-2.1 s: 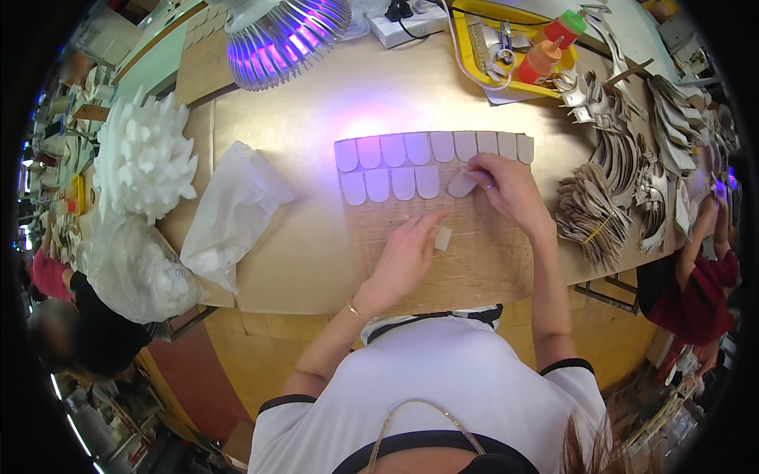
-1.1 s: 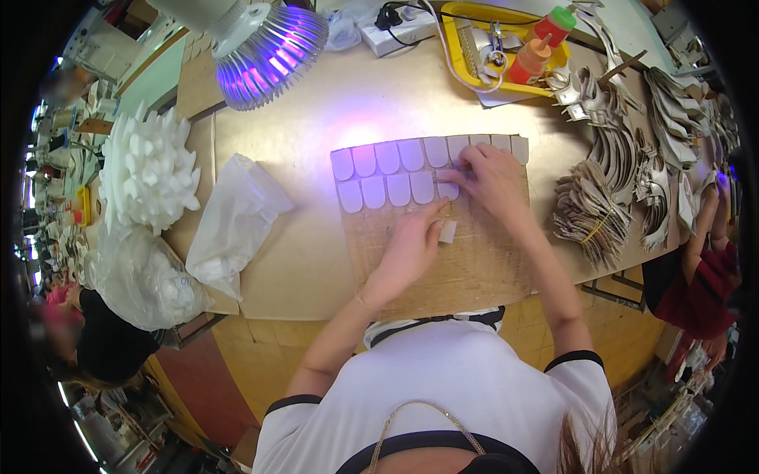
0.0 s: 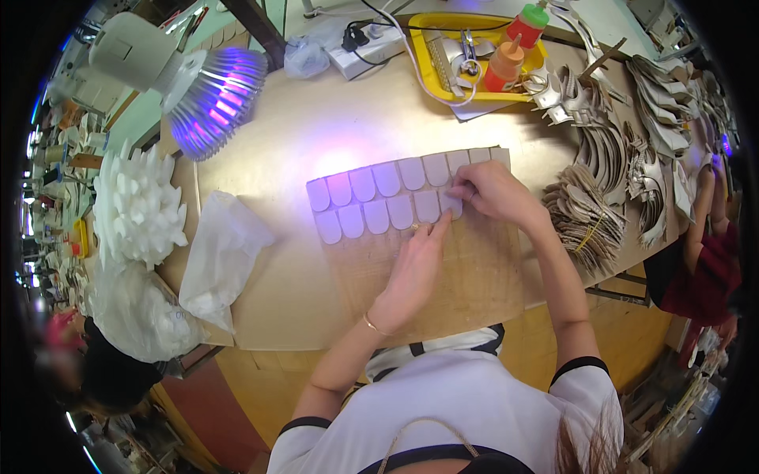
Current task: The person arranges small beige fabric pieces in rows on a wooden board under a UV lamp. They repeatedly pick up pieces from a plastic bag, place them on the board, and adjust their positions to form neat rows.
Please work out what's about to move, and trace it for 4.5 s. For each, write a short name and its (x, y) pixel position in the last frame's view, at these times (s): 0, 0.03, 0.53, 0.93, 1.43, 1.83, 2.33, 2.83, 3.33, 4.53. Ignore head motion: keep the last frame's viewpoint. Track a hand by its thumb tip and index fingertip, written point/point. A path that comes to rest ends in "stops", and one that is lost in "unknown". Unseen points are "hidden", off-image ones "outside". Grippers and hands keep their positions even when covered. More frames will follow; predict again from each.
beige fabric piece: hidden hidden hidden (429, 245) (442, 222) (468, 207) (474, 196) (471, 195) (439, 207) (439, 207)
beige fabric piece: hidden hidden hidden hidden hidden hidden hidden hidden (469, 225) (489, 197)
small stack of beige fabric pieces: hidden hidden (415, 252) (420, 244) (404, 248) (437, 243) (446, 241) (454, 240) (442, 249) hidden
left hand: (437, 242)/(444, 212) (436, 243)/(443, 213) (423, 228)/(425, 209) (418, 226)/(425, 207) (423, 230)/(424, 232) (463, 227)/(458, 221) (471, 244)/(467, 205) (474, 230)/(461, 194) (466, 235)/(463, 215) (485, 240)/(483, 203)
right hand: (454, 192)/(461, 188) (454, 192)/(461, 189) (462, 192)/(473, 193) (435, 248)/(440, 236) (463, 231)/(468, 221) (481, 204)/(484, 204) (485, 189)/(491, 193) (488, 189)/(498, 190) (485, 224)/(486, 218) (493, 191)/(497, 189)

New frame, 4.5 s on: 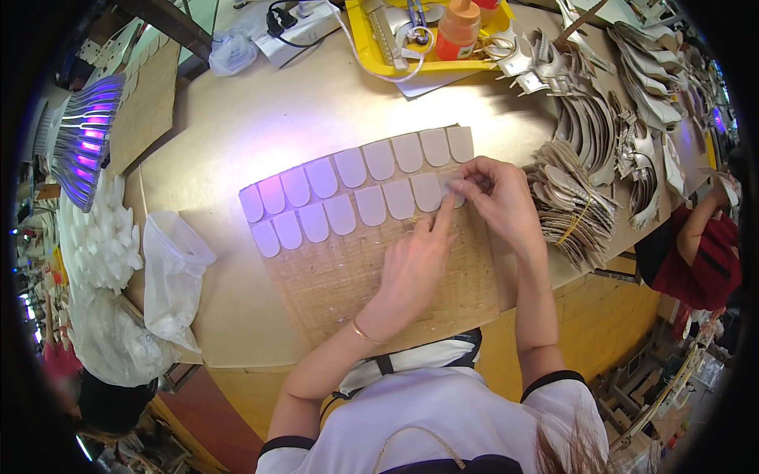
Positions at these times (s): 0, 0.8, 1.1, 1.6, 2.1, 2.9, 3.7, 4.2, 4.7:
beige fabric piece: (452, 190) (416, 202) stops
beige fabric piece: hidden hidden hidden (390, 285) (443, 201) stops
beige fabric piece: hidden hidden hidden hidden hidden hidden (362, 320) (431, 281) (446, 243)
left hand: (450, 240)/(445, 197) (416, 256)/(407, 215) (415, 257)/(406, 217) (351, 235)/(397, 206) (447, 258)/(435, 215) (448, 250)/(433, 206) (324, 286)/(373, 226) (431, 277)/(432, 250) (435, 268)/(435, 241)
right hand: (456, 183)/(461, 179) (416, 203)/(428, 183) (422, 211)/(426, 196) (406, 284)/(400, 261) (450, 184)/(451, 182) (435, 192)/(466, 180) (388, 300)/(390, 284) (443, 280)/(448, 252) (448, 235)/(466, 209)

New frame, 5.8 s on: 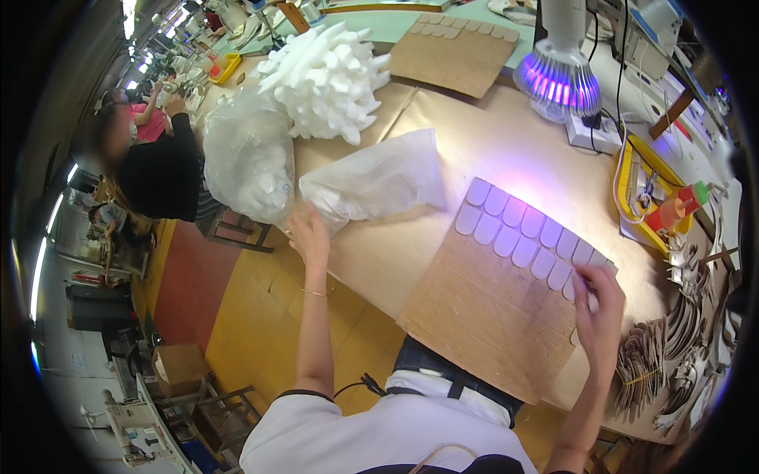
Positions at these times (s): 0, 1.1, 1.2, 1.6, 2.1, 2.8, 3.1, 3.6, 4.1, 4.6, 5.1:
small translucent plastic bag: (374, 178) (389, 196) (388, 196) (395, 195) (414, 158) stops
beige fabric piece: hidden hidden hidden hidden hidden hidden hidden hidden hidden (542, 309) (558, 311)
large bunch of beige fabric pieces: hidden hidden hidden hidden hidden (521, 190) (505, 239) (501, 252) (465, 250) (529, 299) (520, 290)
left hand: (313, 204)/(302, 203) (333, 194)/(335, 200) (335, 190)/(335, 196) (351, 169)/(352, 182) (351, 167)/(349, 176) (387, 215)/(421, 195) (478, 218)/(507, 216) (475, 239)/(499, 231) (449, 221)/(471, 212) (534, 280)/(534, 272) (524, 274)/(528, 270)
right hand: (577, 281)/(578, 271) (388, 209)/(385, 193) (390, 212)/(386, 197) (373, 192)/(373, 183) (447, 142)/(446, 131) (511, 195)/(511, 179) (493, 243)/(505, 217) (477, 255)/(524, 218) (474, 341)/(495, 313) (571, 325)/(575, 305) (567, 321)/(561, 319)

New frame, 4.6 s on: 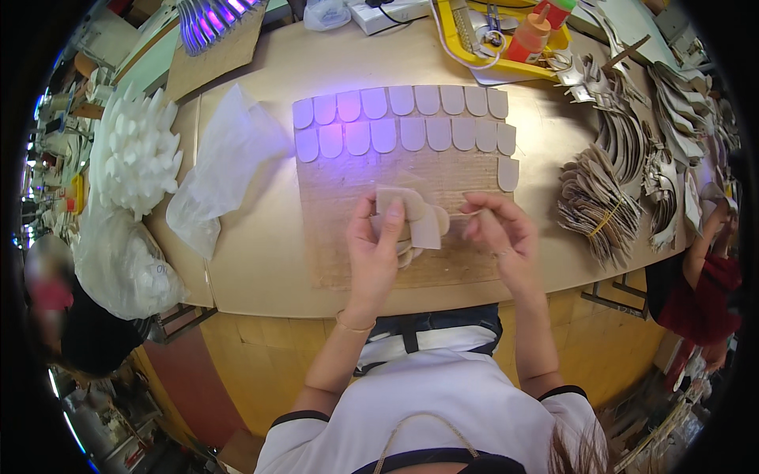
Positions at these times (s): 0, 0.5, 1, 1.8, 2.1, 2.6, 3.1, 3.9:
beige fabric piece: (425, 228) (445, 218) (443, 232) (434, 230) (448, 237) (507, 219) (509, 210) (508, 209)
large bunch of beige fabric pieces: (406, 223) (391, 219) (407, 236) (407, 247) (409, 259) (480, 279) (488, 268) (453, 246)
left hand: (395, 203)/(397, 191) (382, 202)/(389, 193) (406, 232)/(402, 218) (413, 242)/(398, 218) (420, 264)/(405, 238) (482, 284)/(491, 252) (491, 268)/(496, 226) (459, 237)/(461, 213)
right hand: (474, 221)/(468, 196) (466, 220)/(460, 220) (455, 231)/(455, 232) (446, 225)/(440, 230) (450, 237)/(446, 223) (510, 210)/(509, 192) (510, 201)/(526, 170) (514, 219)/(506, 215)

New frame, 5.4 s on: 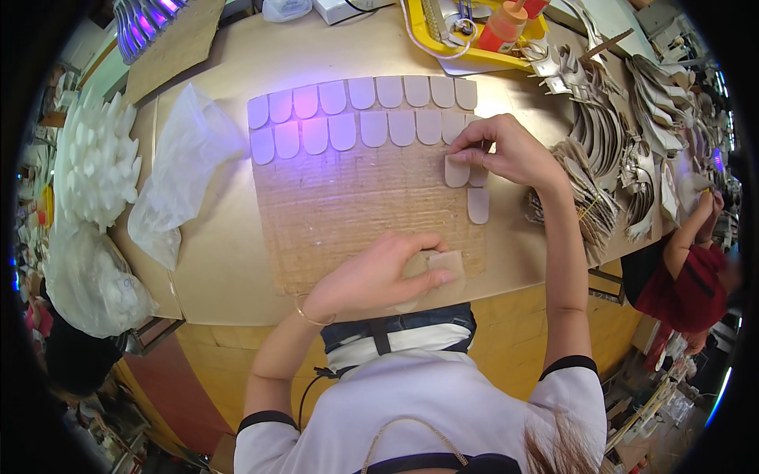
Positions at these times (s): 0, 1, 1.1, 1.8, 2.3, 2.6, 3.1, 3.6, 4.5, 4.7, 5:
beige fabric piece: (446, 268) (447, 269) (448, 266) (440, 180) (431, 166) stops
beige fabric piece: hidden hidden hidden hidden hidden hidden (415, 212) (392, 223) (398, 230) (396, 227) (402, 208)
large bunch of beige fabric pieces: (434, 273) (433, 282) (433, 280) (374, 251) (420, 243) (422, 239) (400, 237) (379, 252) (382, 249) (383, 245) (376, 253)
left hand: (447, 279)/(436, 258) (449, 274)/(445, 264) (449, 270)/(445, 262) (371, 229)/(384, 219) (434, 238)/(433, 193) (440, 227)/(429, 181) (406, 207)/(415, 193) (391, 239)/(385, 206) (400, 250)/(390, 244) (398, 247)/(389, 238) (387, 256)/(378, 248)
right hand: (459, 159)/(456, 153) (453, 161)/(464, 155) (453, 160)/(464, 154) (453, 169)/(458, 167) (438, 152)/(447, 152) (437, 154)/(445, 152) (435, 175)/(435, 162) (400, 224)/(396, 198) (418, 235)/(401, 220) (418, 224)/(402, 209) (429, 157)/(426, 150)

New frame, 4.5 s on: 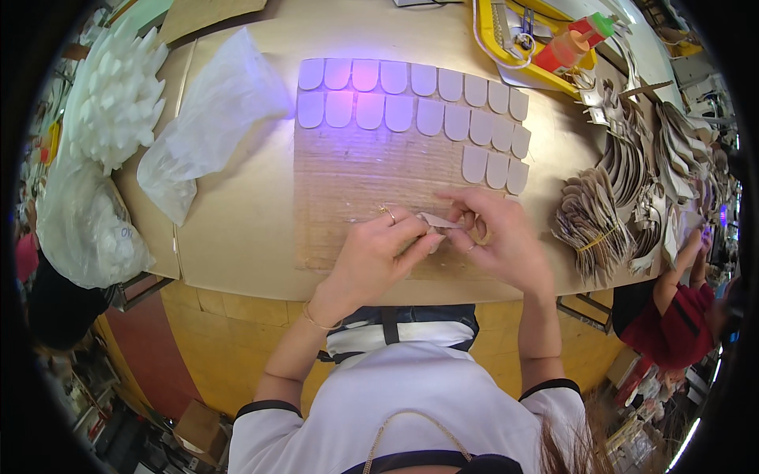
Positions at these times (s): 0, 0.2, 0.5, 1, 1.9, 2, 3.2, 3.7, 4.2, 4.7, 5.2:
beige fabric piece: (436, 220) (434, 218) (447, 200) (446, 212) (371, 190) (368, 178) hidden hidden (398, 25) (395, 15) (398, 23)
large bunch of beige fabric pieces: (417, 237) (418, 233) (413, 239) (408, 243) (364, 242) (364, 232) (372, 39) (359, 43) (363, 68) stops
small thread snips: hidden hidden hidden hidden hidden hidden outside (424, 18) (428, 32) (425, 30) (420, 36)
left hand: (436, 241)/(426, 233) (433, 238)/(425, 228) (424, 244)/(416, 236) (418, 246)/(407, 243) (356, 228)/(366, 208) (353, 216)/(364, 197) (374, 21)/(371, 19) (369, 16)/(376, 33) (378, 39)/(376, 53) (386, 39)/(386, 54) (384, 46)/(385, 59)
right hand: (454, 229)/(441, 212) (455, 219)/(443, 201) (478, 156)/(473, 149) (448, 200)/(447, 195) (511, 125)/(514, 117) (525, 72)/(530, 65) outside (414, 13)/(415, 20) (419, 25)/(433, 53) (418, 27)/(425, 49) (418, 35)/(429, 56)

